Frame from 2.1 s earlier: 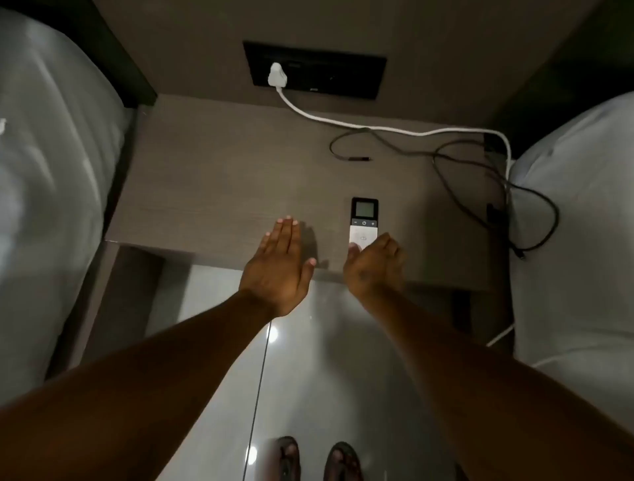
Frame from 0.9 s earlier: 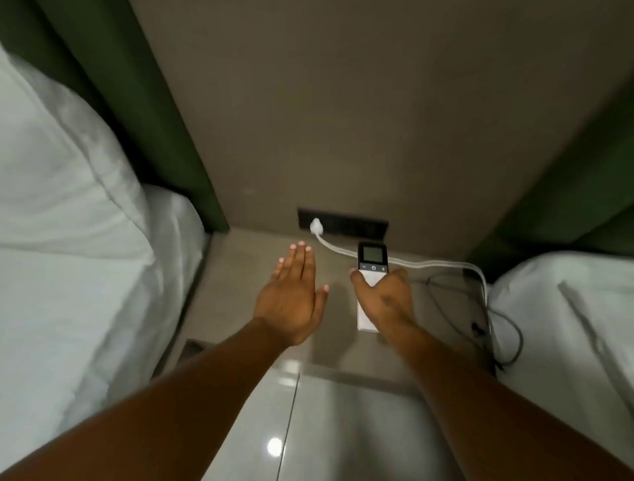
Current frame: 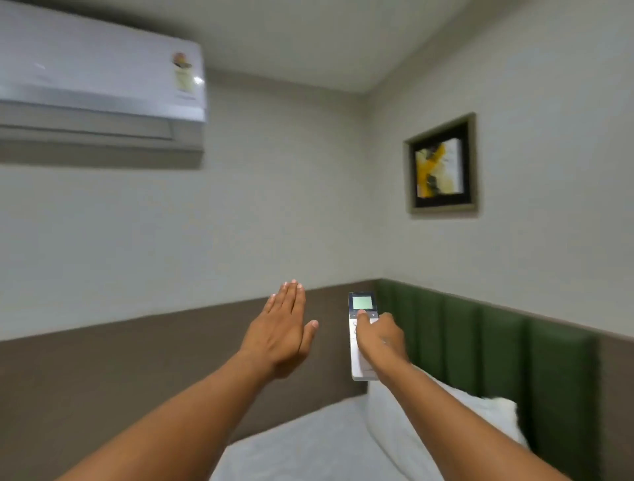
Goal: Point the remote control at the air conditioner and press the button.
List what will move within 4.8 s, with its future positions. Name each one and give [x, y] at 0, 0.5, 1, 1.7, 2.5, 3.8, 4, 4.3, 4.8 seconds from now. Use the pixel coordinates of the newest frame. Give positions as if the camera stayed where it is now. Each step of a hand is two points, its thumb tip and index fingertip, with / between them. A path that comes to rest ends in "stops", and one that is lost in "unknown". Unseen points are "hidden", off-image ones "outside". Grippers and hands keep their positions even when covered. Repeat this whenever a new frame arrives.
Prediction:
white remote control with black display: [365, 334] outside outside outside outside [29, 232] [34, 231] [23, 228] [20, 227]
left hand: [297, 312]/[283, 276] outside outside outside outside outside outside outside outside
right hand: [351, 310]/[359, 320] outside outside outside outside [13, 210]/[12, 224] [18, 208]/[18, 222] [24, 217]/[11, 219] [16, 217]/[10, 222]

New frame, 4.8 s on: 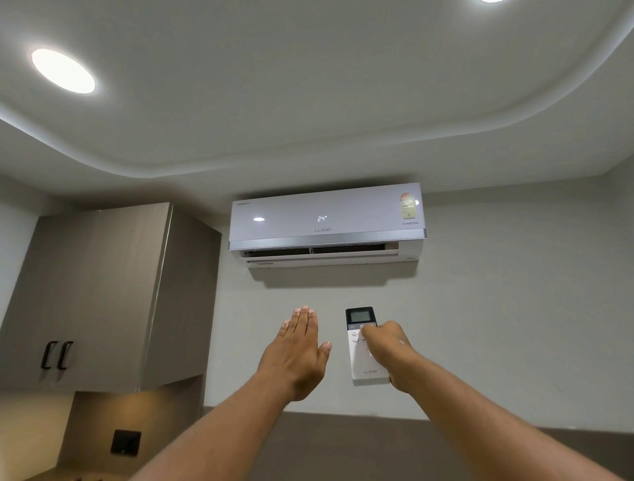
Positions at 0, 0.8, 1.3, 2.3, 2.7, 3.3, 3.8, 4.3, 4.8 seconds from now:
right hand: [369, 338]/[362, 340] [369, 336]/[360, 339] [371, 337]/[362, 340] [367, 340]/[358, 343] [365, 339]/[356, 344] [360, 338]/[354, 342] [362, 336]/[357, 347] [363, 338]/[357, 348] [334, 341]/[355, 341]

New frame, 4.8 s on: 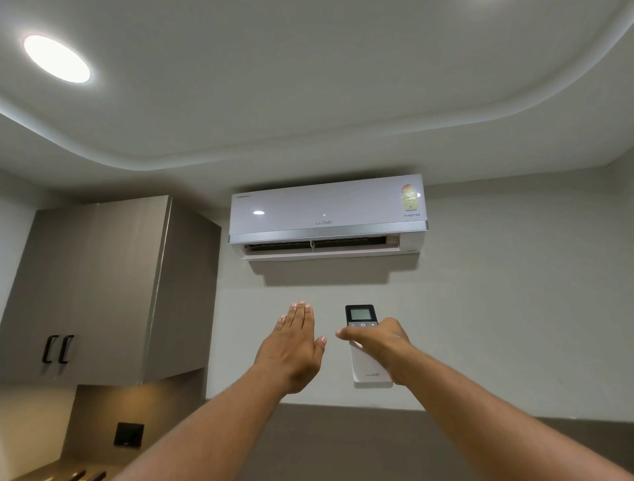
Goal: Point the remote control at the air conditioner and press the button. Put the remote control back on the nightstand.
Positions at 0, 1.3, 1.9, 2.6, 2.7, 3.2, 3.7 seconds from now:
white remote control with black display: [367, 344] [624, 406] hidden hidden hidden hidden hidden
left hand: [322, 335]/[308, 302] [542, 376]/[505, 336] unknown
right hand: [339, 331]/[360, 331] [578, 378]/[607, 376] unknown

